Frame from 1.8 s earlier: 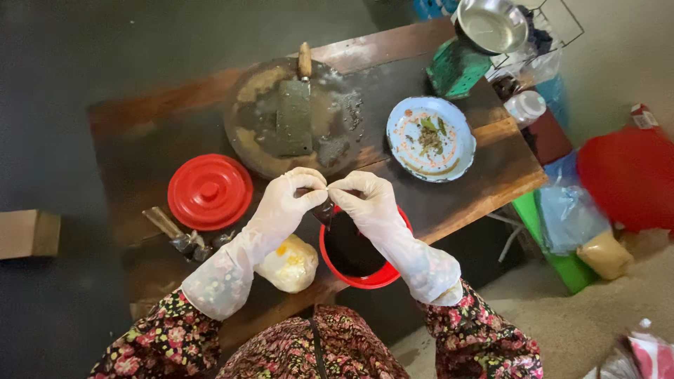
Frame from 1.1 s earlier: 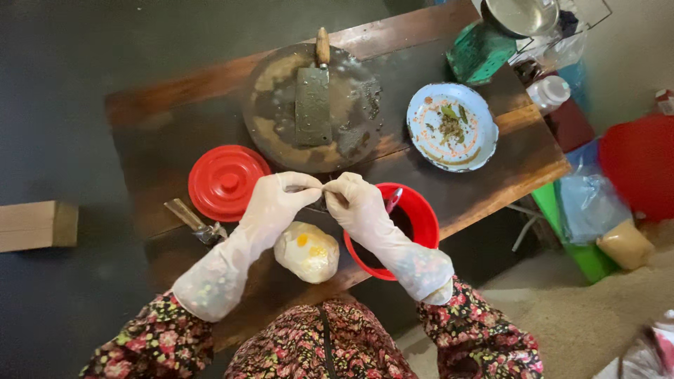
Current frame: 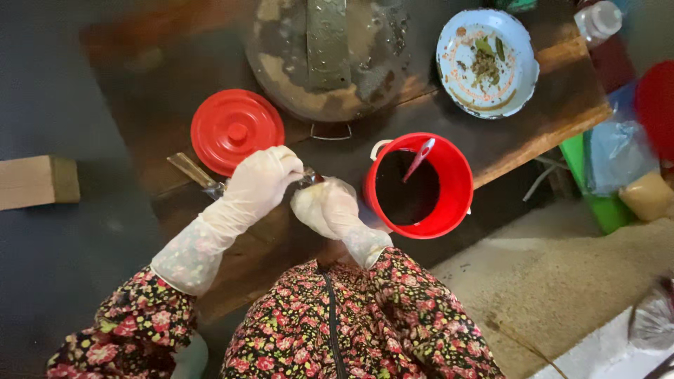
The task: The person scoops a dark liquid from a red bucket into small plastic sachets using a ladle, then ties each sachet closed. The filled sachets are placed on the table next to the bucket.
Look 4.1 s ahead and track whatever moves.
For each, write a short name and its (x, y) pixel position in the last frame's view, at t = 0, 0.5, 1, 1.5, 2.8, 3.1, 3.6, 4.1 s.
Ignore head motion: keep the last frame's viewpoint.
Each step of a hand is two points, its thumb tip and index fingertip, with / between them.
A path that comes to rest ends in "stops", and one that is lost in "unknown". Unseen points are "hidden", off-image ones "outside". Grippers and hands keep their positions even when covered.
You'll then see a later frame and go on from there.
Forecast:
small plastic sachet of dark liquid: (307, 178) (310, 179) (332, 196) (345, 194) hidden (345, 120) (336, 120) (318, 116)
left hand: (299, 178)/(296, 173) (302, 179)/(300, 173) (322, 198)/(324, 187) (334, 195)/(336, 187) (325, 129)/(326, 129) (326, 127)/(334, 130) (317, 131)/(320, 136) (294, 118)/(302, 117)
right hand: (302, 198)/(300, 198) (329, 197)/(333, 196) (342, 180)/(348, 160) (353, 171)/(348, 164) (341, 151)/(335, 137) (351, 160)/(346, 143) (340, 142)/(337, 139) (327, 151)/(317, 136)

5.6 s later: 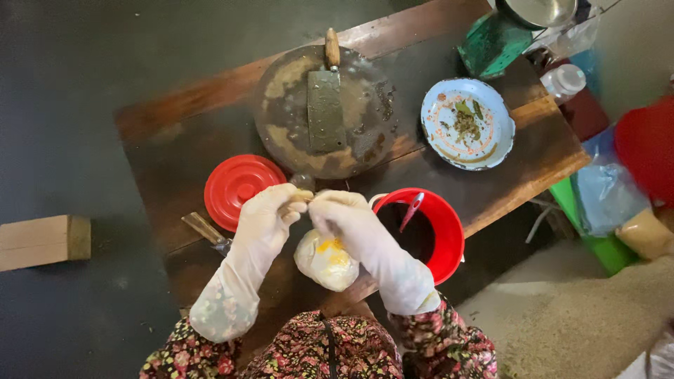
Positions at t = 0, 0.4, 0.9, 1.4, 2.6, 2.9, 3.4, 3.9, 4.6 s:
small plastic sachet of dark liquid: (302, 185) (289, 187) (273, 189) (271, 218) (279, 228) stops
small clear plastic sachet: hidden hidden hidden hidden hidden hidden (342, 220) (344, 219) (358, 214)
left hand: (285, 187)/(293, 188) (302, 190)/(307, 191) (288, 193)/(275, 151) (282, 228)/(279, 211) (326, 246)/(325, 229) (305, 231)/(304, 213) (330, 241)/(330, 237) (332, 231)/(326, 243) (348, 229)/(347, 221)
right hand: (312, 210)/(319, 217) (313, 191)/(307, 171) (308, 195)/(306, 191) (320, 206)/(316, 195) (314, 257)/(318, 251) (327, 249)/(332, 247) (352, 227)/(352, 220) (354, 224)/(349, 224) (370, 221)/(367, 216)

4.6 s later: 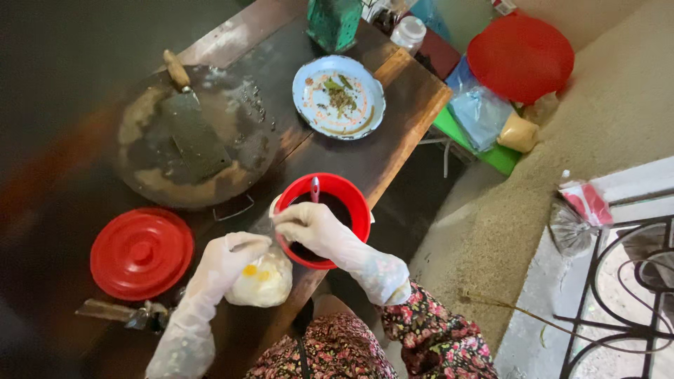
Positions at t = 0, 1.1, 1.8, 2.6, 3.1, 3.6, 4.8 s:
small clear plastic sachet: (269, 227) (281, 217) (277, 214) (288, 196) (253, 195) (250, 196) (271, 206)
metal ladle: (315, 191) (315, 191) (315, 191) (315, 191) hidden hidden (345, 216)
left hand: (266, 246)/(264, 238) (286, 234)/(274, 230) (271, 215)/(277, 214) (274, 193)/(282, 178) (245, 192)/(247, 181) (254, 205)/(256, 190) (276, 219)/(274, 196)
right hand: (279, 229)/(277, 225) (294, 217)/(291, 224) (289, 213)/(284, 209) (303, 197)/(302, 200) (315, 226)/(315, 222) (334, 216)/(340, 216) (365, 215)/(360, 211)

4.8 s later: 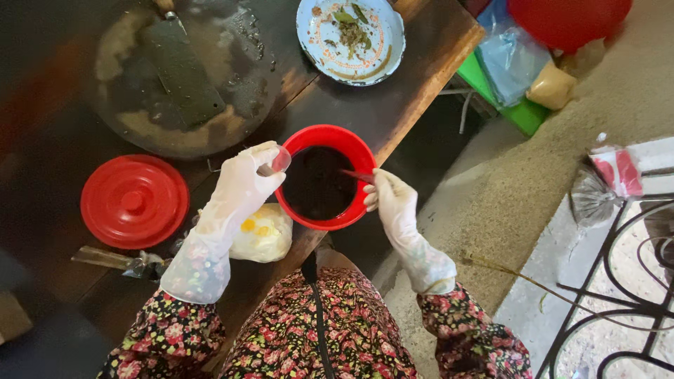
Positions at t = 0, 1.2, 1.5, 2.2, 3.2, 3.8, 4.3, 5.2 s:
small clear plastic sachet: (276, 161) (324, 178) (327, 171) (317, 162) (213, 166) (179, 202) (167, 193) (161, 215)
metal ladle: (356, 176) (388, 176) (385, 180) (384, 172) hidden hidden hidden hidden
left hand: (281, 176)/(279, 150) (329, 189)/(335, 174) (329, 185)/(330, 174) (318, 177)/(321, 159) (208, 173)/(201, 160) (171, 215)/(165, 209) (152, 206)/(149, 207) (133, 219)/(128, 215)
right hand: (377, 175)/(372, 171) (451, 199)/(446, 182) (432, 226)/(433, 207) (447, 217)/(447, 199) (221, 149)/(213, 157) (159, 185)/(165, 188) (159, 180)/(158, 173) (162, 207)/(154, 201)

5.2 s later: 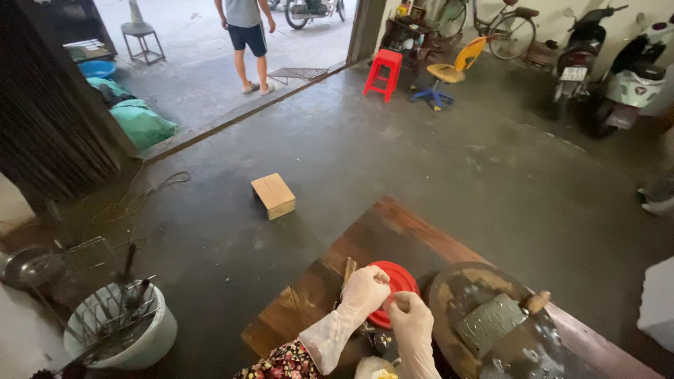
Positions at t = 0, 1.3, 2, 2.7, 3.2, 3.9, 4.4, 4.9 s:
small clear plastic sachet: (388, 302) (414, 306) (405, 281) (410, 287) (420, 287) (421, 293) (429, 313) (428, 305)
left hand: (384, 285)/(385, 281) (407, 291)/(413, 293) (411, 274)/(416, 269) (424, 278)/(428, 275) (428, 309)/(437, 296) (434, 278)/(435, 287) (433, 299)/(435, 302) (437, 290)/(431, 292)
right hand: (394, 303)/(395, 296) (418, 309)/(427, 307) (420, 290)/(416, 285) (424, 290)/(429, 286) (428, 288)/(431, 288) (398, 309)/(438, 302) (465, 316)/(436, 306) (464, 326)/(437, 301)

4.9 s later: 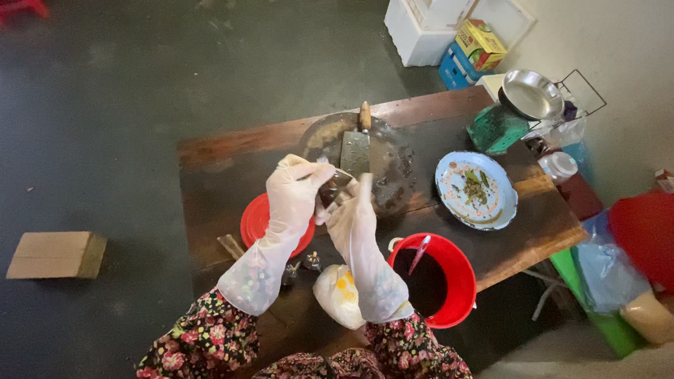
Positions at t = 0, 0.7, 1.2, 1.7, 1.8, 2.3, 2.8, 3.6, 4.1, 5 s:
small clear plastic sachet: (332, 188) (328, 220) (325, 231) (321, 242) (322, 239) (332, 245) (329, 252) (329, 246) (328, 251) (325, 241)
left hand: (330, 170)/(328, 177) (333, 219)/(343, 186) (335, 213)/(335, 209) (325, 227)/(332, 226) (327, 224)/(330, 222) (324, 232)/(329, 229) (325, 237)/(324, 236) (329, 241)/(325, 232) (322, 246)/(320, 241) (317, 235)/(315, 231)
right hand: (362, 178)/(332, 180) (341, 220)/(340, 211) (344, 215)/(342, 225) (335, 224)/(341, 228) (341, 224)/(335, 215) (336, 225)/(329, 215) (335, 237)/(332, 236) (335, 239)/(336, 236) (347, 272)/(340, 270) (352, 277)/(351, 272)

